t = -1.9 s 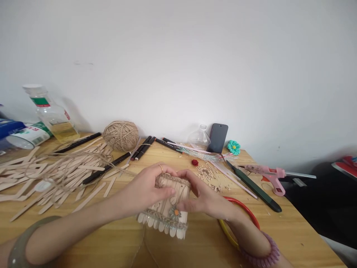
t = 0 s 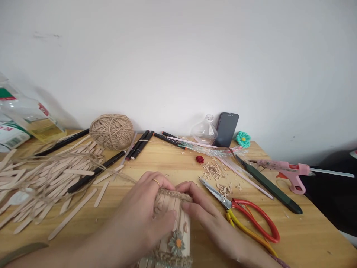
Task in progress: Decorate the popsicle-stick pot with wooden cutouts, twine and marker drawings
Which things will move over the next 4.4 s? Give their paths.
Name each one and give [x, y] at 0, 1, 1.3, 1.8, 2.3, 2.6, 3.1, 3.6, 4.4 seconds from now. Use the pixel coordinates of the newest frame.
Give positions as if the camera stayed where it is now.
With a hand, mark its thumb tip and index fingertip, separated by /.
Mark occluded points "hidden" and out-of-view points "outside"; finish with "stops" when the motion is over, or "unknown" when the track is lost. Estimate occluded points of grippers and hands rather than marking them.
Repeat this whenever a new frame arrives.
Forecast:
popsicle-stick pot: [170, 229] [172, 227] [172, 228] [171, 230] [160, 236] [159, 227] [164, 209] [172, 231] [167, 206]
left hand: [169, 207]/[172, 195] [166, 208]/[173, 196] [166, 209]/[174, 197] [167, 208]/[174, 198] [167, 178]/[172, 184] [120, 154]/[128, 160] [148, 232]/[162, 211] [139, 234]/[148, 226] [137, 202]/[143, 201]
right hand: [181, 199]/[178, 199] [182, 199]/[179, 200] [184, 209]/[177, 201] [183, 203]/[178, 203] outside/[171, 188] [161, 266]/[172, 193] [176, 242]/[185, 201] [190, 254]/[178, 257] [237, 231]/[235, 246]

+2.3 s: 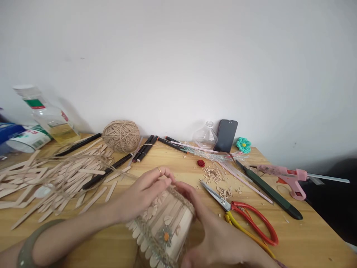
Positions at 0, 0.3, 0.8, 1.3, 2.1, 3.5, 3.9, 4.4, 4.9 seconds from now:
popsicle-stick pot: [163, 226] [162, 221] [167, 205] [173, 223] [170, 202] [172, 168] [171, 172] [169, 175] [166, 176]
loose strand of jute twine: [134, 248] [134, 248] [134, 248] [134, 248] [134, 248] [134, 248] outside outside [142, 222]
left hand: [170, 176]/[175, 183] [132, 155]/[137, 160] [155, 219]/[165, 204] [147, 222]/[153, 216] [144, 197]/[149, 196] [151, 179]/[168, 172] [158, 180]/[174, 171] [161, 181]/[172, 172] [146, 188]/[153, 189]
right hand: [180, 267]/[173, 187] [163, 254]/[174, 191] [177, 235]/[186, 198] [189, 244]/[179, 244] [230, 223]/[228, 236] outside outside outside outside

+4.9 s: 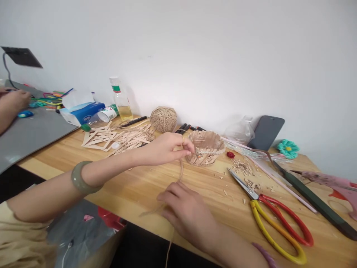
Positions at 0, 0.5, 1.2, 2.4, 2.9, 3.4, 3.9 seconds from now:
popsicle-stick pot: [205, 147] [206, 148] [200, 149] [201, 148] [198, 143] [195, 139] [199, 141]
loose strand of jute twine: [180, 179] [186, 183] [208, 169] [204, 166] [202, 163] [202, 158] [208, 163]
left hand: [189, 152]/[193, 155] [210, 156]/[206, 151] [199, 146]/[206, 141] [201, 149]/[204, 140] [198, 143]/[199, 134] [193, 139]/[196, 130] [196, 142]/[201, 133]
right hand: [159, 210]/[159, 206] [188, 193]/[184, 196] [209, 167]/[204, 167] [209, 168]/[203, 168] [209, 169]/[203, 164] [215, 162]/[204, 158] [216, 154]/[211, 158]

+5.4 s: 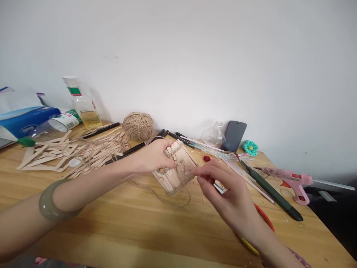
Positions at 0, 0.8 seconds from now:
loose strand of jute twine: [181, 203] [165, 193]
left hand: [177, 167]/[184, 159] [183, 170]/[188, 159]
right hand: [200, 177]/[191, 177] [189, 184]/[182, 178]

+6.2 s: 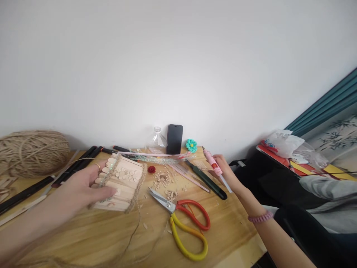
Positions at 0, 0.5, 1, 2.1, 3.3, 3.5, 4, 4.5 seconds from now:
pink hot glue gun: [213, 162] [218, 159] hidden [225, 169] [215, 171] stops
left hand: [129, 183]/[124, 164] [126, 182]/[122, 165] [125, 184]/[123, 165] [116, 195]/[130, 168] [111, 202]/[129, 168] [110, 201]/[128, 167] [109, 198]/[127, 162] [112, 195]/[126, 162]
right hand: [208, 169]/[210, 164] [209, 162]/[210, 157] unknown

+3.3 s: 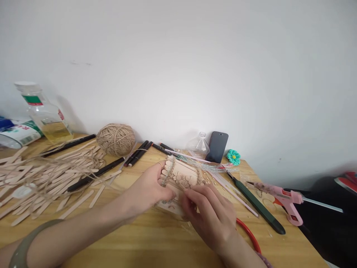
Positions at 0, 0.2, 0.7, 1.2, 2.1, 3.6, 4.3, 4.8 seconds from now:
popsicle-stick pot: [180, 185] [180, 185] [179, 183] [180, 181] [180, 181] [180, 180] [179, 189] [174, 179]
left hand: [176, 195]/[187, 169] [175, 194]/[186, 168] [174, 191]/[185, 163] [177, 189]/[185, 163] [178, 192]/[187, 167] [177, 187]/[180, 163] [181, 189]/[180, 173] [175, 179]/[175, 163]
right hand: [186, 193]/[183, 197] [185, 194]/[182, 199] [185, 193]/[183, 198] [185, 196]/[180, 191] [192, 198]/[185, 194] [192, 195]/[183, 188] [191, 194]/[196, 169] [198, 184]/[203, 164]

